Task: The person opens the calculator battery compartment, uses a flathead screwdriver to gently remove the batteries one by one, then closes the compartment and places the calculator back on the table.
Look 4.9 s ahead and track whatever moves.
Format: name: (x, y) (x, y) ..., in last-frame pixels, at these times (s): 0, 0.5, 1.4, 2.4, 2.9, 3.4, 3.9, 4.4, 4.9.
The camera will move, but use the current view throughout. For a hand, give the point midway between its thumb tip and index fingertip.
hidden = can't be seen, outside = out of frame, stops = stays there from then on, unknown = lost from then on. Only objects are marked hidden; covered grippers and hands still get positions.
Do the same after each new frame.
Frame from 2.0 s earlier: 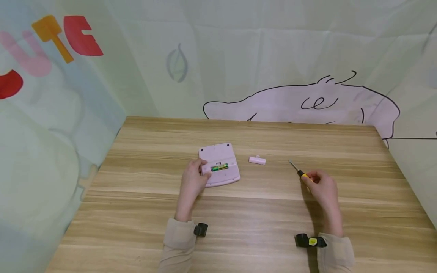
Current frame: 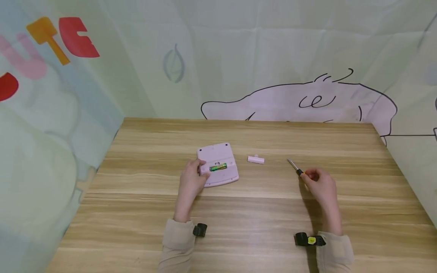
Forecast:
right hand: (295, 174) (297, 171) (285, 165) (271, 165) (263, 166) (257, 166) (249, 169) (245, 170) (240, 170)

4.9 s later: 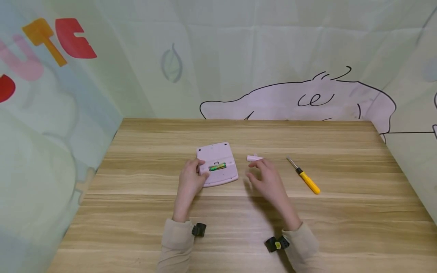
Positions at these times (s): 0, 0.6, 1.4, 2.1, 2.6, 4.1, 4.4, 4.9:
right hand: (240, 170) (233, 170) (227, 169) (218, 167) (215, 166) stops

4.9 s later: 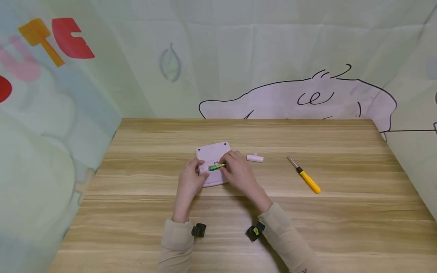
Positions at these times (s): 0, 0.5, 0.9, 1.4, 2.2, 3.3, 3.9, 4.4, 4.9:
green battery: (218, 167) (218, 167) (218, 166) (218, 166) (222, 166) (230, 168) (238, 169) (246, 171) (254, 170)
right hand: (213, 165) (213, 165) (213, 165) (213, 165) (217, 165) (223, 167) (232, 169) (240, 170) (247, 170)

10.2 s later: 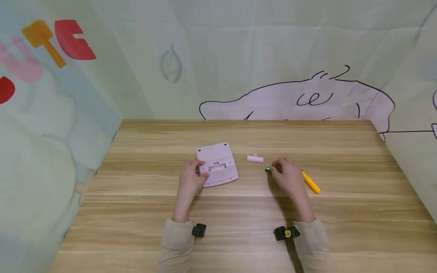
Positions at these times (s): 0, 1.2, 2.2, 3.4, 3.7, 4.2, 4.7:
right hand: (263, 167) (254, 158) (249, 157) stops

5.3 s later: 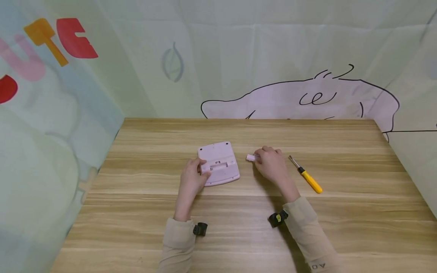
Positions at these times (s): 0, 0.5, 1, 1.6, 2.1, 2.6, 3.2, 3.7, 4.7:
pale pink battery cover: (253, 158) (251, 158) (251, 158) (247, 158) (243, 160) (238, 161) (234, 161) (229, 163) (222, 166)
right hand: (246, 158) (245, 158) (245, 158) (241, 158) (237, 159) (233, 160) (230, 160) (224, 162) (216, 164)

